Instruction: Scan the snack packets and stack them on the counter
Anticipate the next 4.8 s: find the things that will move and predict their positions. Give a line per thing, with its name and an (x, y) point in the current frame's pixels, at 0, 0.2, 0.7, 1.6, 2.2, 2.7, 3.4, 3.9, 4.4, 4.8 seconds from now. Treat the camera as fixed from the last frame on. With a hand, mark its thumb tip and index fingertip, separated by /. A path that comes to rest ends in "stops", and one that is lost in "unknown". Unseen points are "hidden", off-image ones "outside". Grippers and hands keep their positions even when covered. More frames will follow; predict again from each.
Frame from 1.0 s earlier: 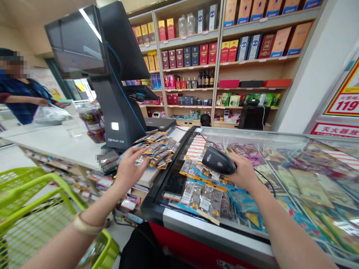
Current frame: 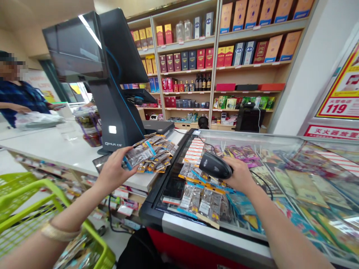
black handheld barcode scanner: (215, 166) (214, 167) (207, 174) (214, 166) (216, 165) (221, 162) (257, 186) (257, 232) (245, 232) (260, 225)
clear snack packet with blue edges: (139, 155) (159, 162) (177, 165) (191, 197) (193, 198) (197, 202) (197, 202) (197, 202) hidden hidden
clear snack packet with cream edges: hidden hidden hidden hidden hidden (137, 154) (126, 143) (176, 185) (195, 196) (197, 203)
left hand: (137, 164)/(134, 149) (154, 171)/(154, 155) (172, 173)/(174, 156) (191, 202)/(187, 188) (189, 207)/(188, 186) (136, 157)/(133, 152) (119, 150)/(125, 146) (172, 201)/(175, 185) (176, 195)/(191, 200) (189, 207)/(195, 199)
right hand: (221, 173)/(217, 166) (220, 174)/(214, 166) (212, 181)/(209, 173) (220, 173)/(215, 164) (220, 172)/(217, 164) (221, 169)/(222, 162) (262, 195)/(261, 186) (267, 242)/(263, 230) (260, 243)/(253, 228) (278, 243)/(269, 227)

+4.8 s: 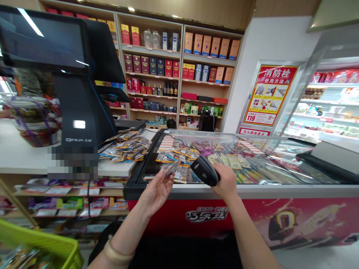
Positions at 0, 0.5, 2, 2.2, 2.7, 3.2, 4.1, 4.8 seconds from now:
black handheld barcode scanner: (205, 171) (214, 175) (203, 175) (201, 172) (205, 166) (208, 170) (205, 172) (200, 174)
clear snack packet with cream edges: (172, 168) (191, 173) hidden hidden hidden hidden hidden hidden
clear snack packet with orange edges: hidden hidden (144, 148) (157, 156) (165, 162) (178, 173) stops
clear snack packet with pale edges: hidden hidden hidden hidden hidden hidden (124, 148) (157, 152)
left hand: (166, 171)/(170, 168) (192, 176)/(196, 178) (141, 156)/(137, 142) (152, 165)/(153, 148) (166, 172)/(163, 158) (187, 183)/(177, 176) (135, 147)/(123, 145) (152, 160)/(153, 144)
right hand: (212, 176)/(208, 170) (217, 179)/(217, 173) (209, 177)/(207, 173) (208, 175)/(203, 170) (211, 172)/(207, 166) (216, 176)/(211, 170) (213, 176)/(208, 171) (208, 176)/(203, 172)

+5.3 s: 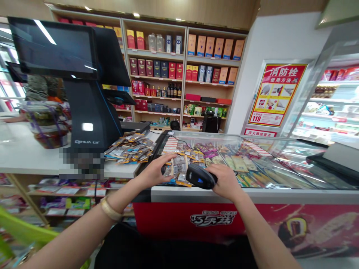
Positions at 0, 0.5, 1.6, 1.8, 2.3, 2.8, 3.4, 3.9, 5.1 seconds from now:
black handheld barcode scanner: (201, 177) (224, 171) (217, 175) (216, 174) (214, 175) (205, 176) (207, 173) (207, 176) (205, 176)
clear snack packet with pale edges: (179, 165) (199, 175) (199, 179) (199, 179) (199, 179) hidden hidden hidden hidden
clear snack packet with cream edges: hidden hidden (121, 153) (121, 153) (126, 147) (167, 165) (166, 167) (172, 172) (172, 172)
left hand: (172, 174)/(177, 158) (201, 182)/(196, 173) (131, 155)/(117, 152) (131, 157)/(120, 155) (127, 155)/(123, 144) (160, 176)/(165, 159) (170, 174)/(166, 162) (171, 173)/(165, 165) (147, 155)/(145, 142)
right hand: (211, 179)/(204, 175) (231, 177)/(226, 171) (225, 178)/(220, 173) (224, 178)/(219, 173) (223, 178)/(217, 173) (214, 177)/(208, 173) (215, 176)/(210, 172) (216, 179)/(211, 174) (214, 178)/(208, 173)

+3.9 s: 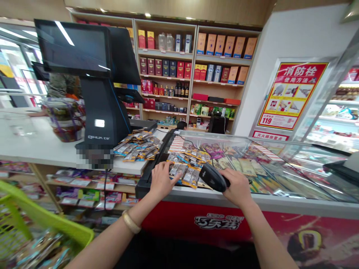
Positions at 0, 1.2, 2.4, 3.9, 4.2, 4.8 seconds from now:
clear snack packet with blue edges: hidden (158, 146) (182, 166) (181, 172) (181, 172) hidden
clear snack packet with orange edges: hidden hidden hidden (146, 149) (150, 146) (183, 163)
left hand: (176, 172)/(171, 163) (155, 153)/(153, 140) (190, 173)/(185, 165) (151, 149)/(143, 147) (152, 152)/(146, 141) (174, 172)/(179, 154)

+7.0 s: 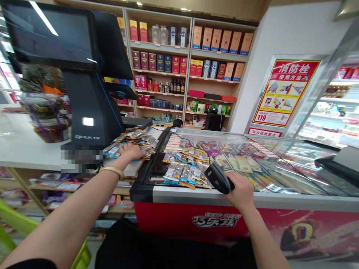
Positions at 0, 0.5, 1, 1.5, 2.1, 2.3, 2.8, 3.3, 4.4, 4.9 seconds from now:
black handheld barcode scanner: (219, 177) (215, 175) (203, 172) (211, 173) (212, 174) (210, 173) (210, 173) (209, 174) (205, 175) (205, 176)
clear snack packet with orange edges: hidden (161, 149) (179, 160) (176, 166) (177, 169) (177, 169) (177, 169) hidden hidden hidden
clear snack packet with pale edges: hidden hidden hidden hidden hidden (148, 150) (147, 150) (171, 163) (159, 171) (159, 172)
right hand: (226, 183)/(222, 177) (226, 182)/(220, 174) (214, 179)/(209, 173) (221, 180)/(215, 173) (223, 181)/(216, 173) (222, 181)/(215, 173) (222, 181)/(214, 173) (219, 179)/(212, 173) (214, 179)/(209, 173) (215, 180)/(209, 174)

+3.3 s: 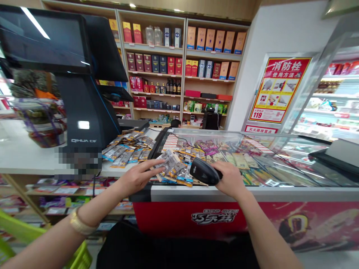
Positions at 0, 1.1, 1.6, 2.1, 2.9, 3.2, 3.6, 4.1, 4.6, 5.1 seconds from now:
black handheld barcode scanner: (205, 172) (201, 173) (201, 174) (202, 174) (201, 172) (197, 171) (199, 171) (200, 173) stops
clear snack packet with pale edges: (168, 163) (157, 171) (156, 172) (156, 172) hidden hidden hidden hidden hidden hidden
clear snack packet with blue edges: hidden hidden (129, 156) (138, 157) (158, 157) (164, 165) (152, 157) (159, 167) stops
left hand: (150, 173)/(165, 170) (149, 179)/(158, 174) (139, 161)/(136, 154) unknown
right hand: (214, 176)/(208, 171) (210, 176)/(205, 171) (211, 177)/(205, 172) (211, 177)/(205, 172) (210, 176)/(205, 171) (207, 174)/(201, 170) (208, 175)/(202, 170) (210, 176)/(204, 171) (210, 177)/(204, 172) (211, 178)/(205, 172)

